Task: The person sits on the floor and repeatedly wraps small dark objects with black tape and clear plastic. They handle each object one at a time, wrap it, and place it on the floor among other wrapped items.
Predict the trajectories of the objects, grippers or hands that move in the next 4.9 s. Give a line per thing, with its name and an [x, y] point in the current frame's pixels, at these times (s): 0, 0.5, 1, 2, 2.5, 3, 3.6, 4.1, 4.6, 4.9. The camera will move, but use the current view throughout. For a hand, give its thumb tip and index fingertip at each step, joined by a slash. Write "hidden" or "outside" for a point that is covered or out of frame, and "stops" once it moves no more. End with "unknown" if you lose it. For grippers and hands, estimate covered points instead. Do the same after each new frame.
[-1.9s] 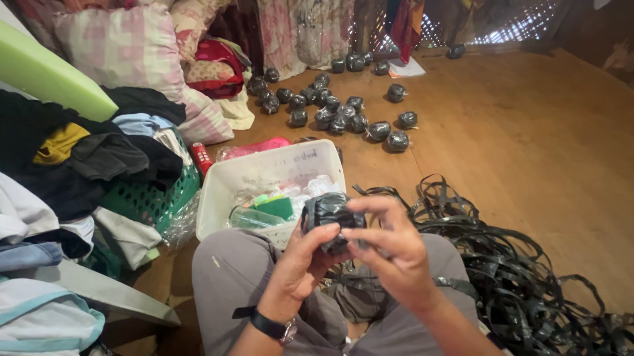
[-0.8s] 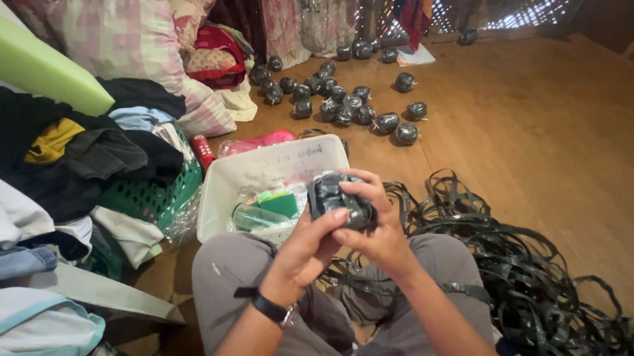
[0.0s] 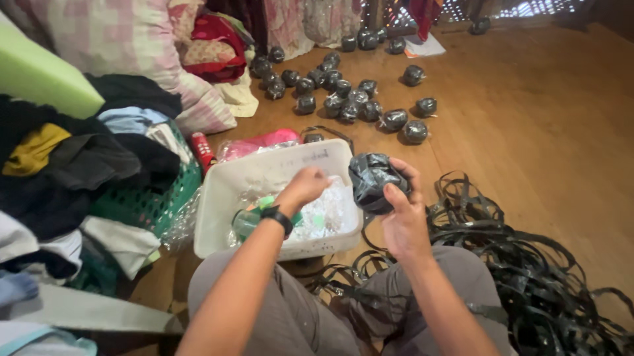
black tape ball: [376, 182] [362, 193] [364, 195] [353, 206] [270, 255] [270, 255] [302, 268] [264, 249] [258, 318] [240, 350]
small clear plastic bag: hidden [320, 209] [321, 195] [251, 211] [202, 347] [194, 319] [239, 288] [175, 330] [188, 309] [212, 306]
left hand: [330, 181]/[325, 181] [309, 206]/[308, 207] [319, 177]/[318, 172] [269, 201]/[266, 194] [251, 311]/[243, 255] [150, 330]/[156, 321] [243, 266]/[235, 275] outside [226, 313]/[233, 296] [198, 311]/[172, 276]
right hand: [389, 188]/[394, 163] [378, 200]/[377, 174] [374, 197]/[377, 176] [372, 204]/[369, 177] [305, 240]/[268, 234] [302, 246]/[279, 228] [356, 267]/[313, 227] [314, 254]/[286, 211] [255, 347]/[265, 296] outside/[225, 351]

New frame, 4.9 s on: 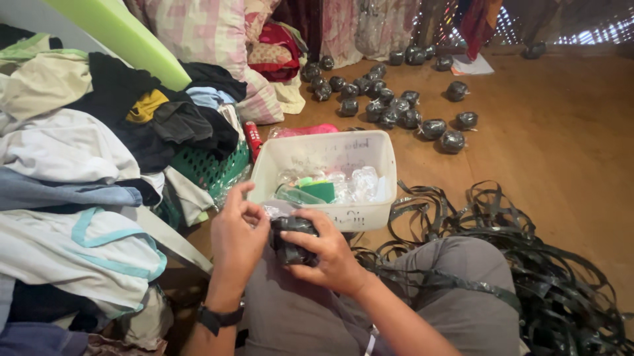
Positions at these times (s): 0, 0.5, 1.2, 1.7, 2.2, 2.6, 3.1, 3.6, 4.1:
black tape ball: [294, 240] [289, 226] [287, 227] [293, 226] [291, 218] [284, 216] [280, 229] [270, 226] [266, 230]
small clear plastic bag: [275, 213] [266, 211] [256, 211] [257, 210] [256, 216] [253, 215] [271, 208] [257, 218] [254, 207]
left hand: [266, 215]/[253, 185] [270, 223]/[259, 195] [268, 218]/[244, 197] [280, 219]/[260, 200] [260, 228]/[254, 218] [257, 222]/[240, 216] [268, 205]/[246, 183] [253, 213]/[238, 196] [243, 196]/[223, 182]
right hand: [290, 270]/[285, 235] [281, 246]/[276, 220] [280, 247]/[274, 209] [276, 253]/[275, 219] [282, 240]/[285, 201] [283, 238]/[270, 208] [292, 249]/[277, 229] [277, 239]/[264, 223] [264, 229]/[258, 218]

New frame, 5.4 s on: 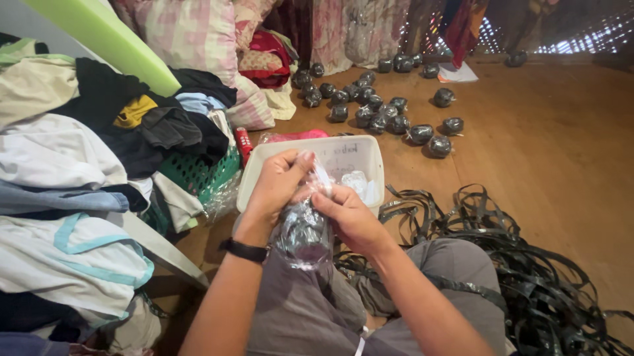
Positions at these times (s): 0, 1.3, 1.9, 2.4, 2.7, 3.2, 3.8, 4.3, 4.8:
black tape ball: [303, 235] [344, 249] [346, 254] [358, 257] [349, 269] [365, 294] [383, 160] [401, 275] [378, 210]
small clear plastic bag: [305, 222] [348, 230] [351, 232] [358, 244] [350, 258] [366, 278] [383, 175] [401, 271] [378, 208]
left hand: [309, 157]/[313, 172] [359, 272]/[349, 222] [361, 277]/[347, 223] [364, 288]/[342, 212] [347, 222]/[343, 221] [341, 214]/[339, 218] [347, 223]/[351, 226] [352, 222]/[353, 226] [350, 218]/[349, 221]
right hand: [316, 198]/[299, 201] [379, 238]/[370, 208] [374, 197]/[371, 192] [362, 216]/[362, 217] [355, 224]/[358, 225] [384, 209]/[386, 216] [421, 219]/[417, 224] [429, 215]/[418, 215] [417, 207]/[412, 209]

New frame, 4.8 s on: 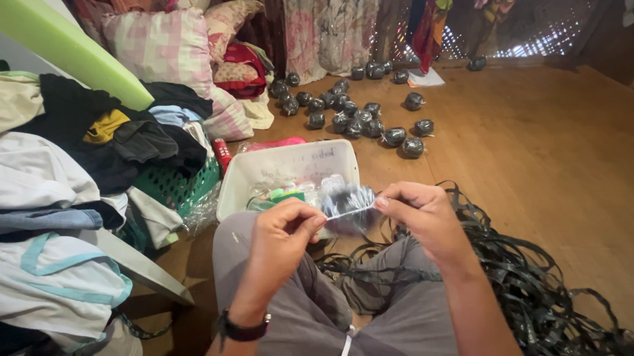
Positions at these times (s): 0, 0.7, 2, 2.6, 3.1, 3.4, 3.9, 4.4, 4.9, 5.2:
black tape ball: [348, 210] [343, 170] [339, 207] [340, 214] [329, 207] [327, 211] [342, 258] [333, 269] [343, 256] [345, 247]
small clear plastic bag: [348, 208] [343, 176] [339, 209] [340, 214] [329, 208] [327, 213] [342, 255] [334, 264] [343, 252] [345, 243]
left hand: [321, 219]/[320, 222] [317, 209]/[313, 218] [317, 214]/[316, 221] [327, 224]/[324, 230] [305, 213]/[310, 210] [323, 222]/[326, 221] [334, 239]/[337, 240] [338, 236]/[336, 230] [330, 228]/[337, 217] [334, 218]/[335, 215]
right hand: [384, 204]/[379, 207] [382, 205]/[378, 210] [375, 207]/[370, 207] [369, 210]/[372, 209] [352, 237]/[354, 235] [341, 250]/[339, 247] [344, 239]/[349, 234] [347, 223]/[345, 226] [344, 213]/[346, 209] [351, 209]/[353, 202]

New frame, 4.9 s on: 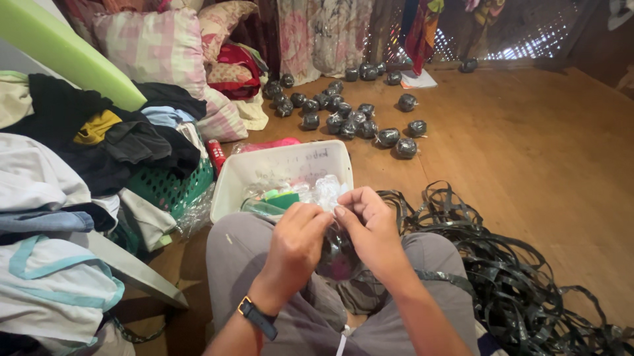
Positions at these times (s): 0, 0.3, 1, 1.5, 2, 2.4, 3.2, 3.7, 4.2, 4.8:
black tape ball: [338, 255] [340, 246] [334, 211] [334, 212] [338, 220] [342, 229] [339, 211] [341, 267] [352, 252] [353, 270]
small clear plastic bag: [338, 251] [340, 242] [334, 212] [334, 214] [338, 221] [342, 229] [339, 212] [341, 265] [352, 248] [353, 266]
left hand: [325, 227]/[332, 216] [328, 217]/[329, 214] [329, 224]/[329, 232] [328, 231]/[324, 238] [338, 238]/[339, 234] [342, 248]/[348, 257] [329, 229]/[336, 227] [335, 245]/[338, 249] [349, 235]/[348, 230] [359, 232]/[355, 229]
right hand: [338, 212]/[341, 208] [345, 208]/[347, 200] [335, 232]/[339, 229] [346, 232]/[350, 234] [348, 229]/[346, 221] [350, 238]/[342, 222] [345, 243]/[348, 240] [344, 241]/[348, 236] [359, 230]/[361, 225] [368, 224]/[371, 225]

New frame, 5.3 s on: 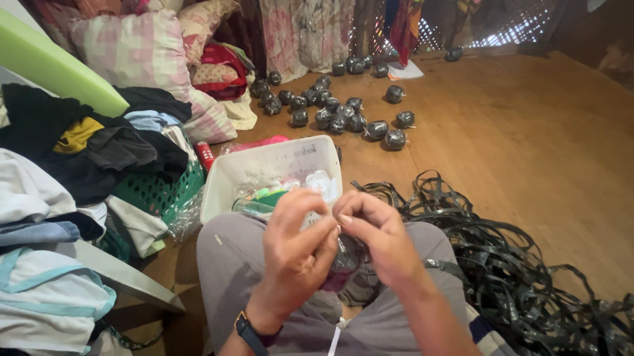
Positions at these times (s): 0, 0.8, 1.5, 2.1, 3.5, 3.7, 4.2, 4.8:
black tape ball: [341, 261] [333, 259] [333, 220] [331, 144] [292, 124] [311, 128] [337, 96] [358, 111]
small clear plastic bag: [341, 258] [333, 257] [333, 215] [332, 143] [292, 124] [311, 128] [337, 96] [358, 111]
left hand: [333, 228]/[335, 218] [331, 230]/[331, 228] [329, 199]/[328, 201] [343, 183]/[331, 118] [269, 125]/[297, 122] [274, 124]/[297, 126] [287, 142]/[294, 146] [315, 147]/[323, 149]
right hand: [344, 224]/[346, 222] [342, 230]/[344, 226] [345, 211]/[351, 209] [362, 149]/[359, 148] [318, 149]/[316, 137] [333, 146]/[341, 135] [376, 108]/[367, 114] [443, 160]/[440, 161]

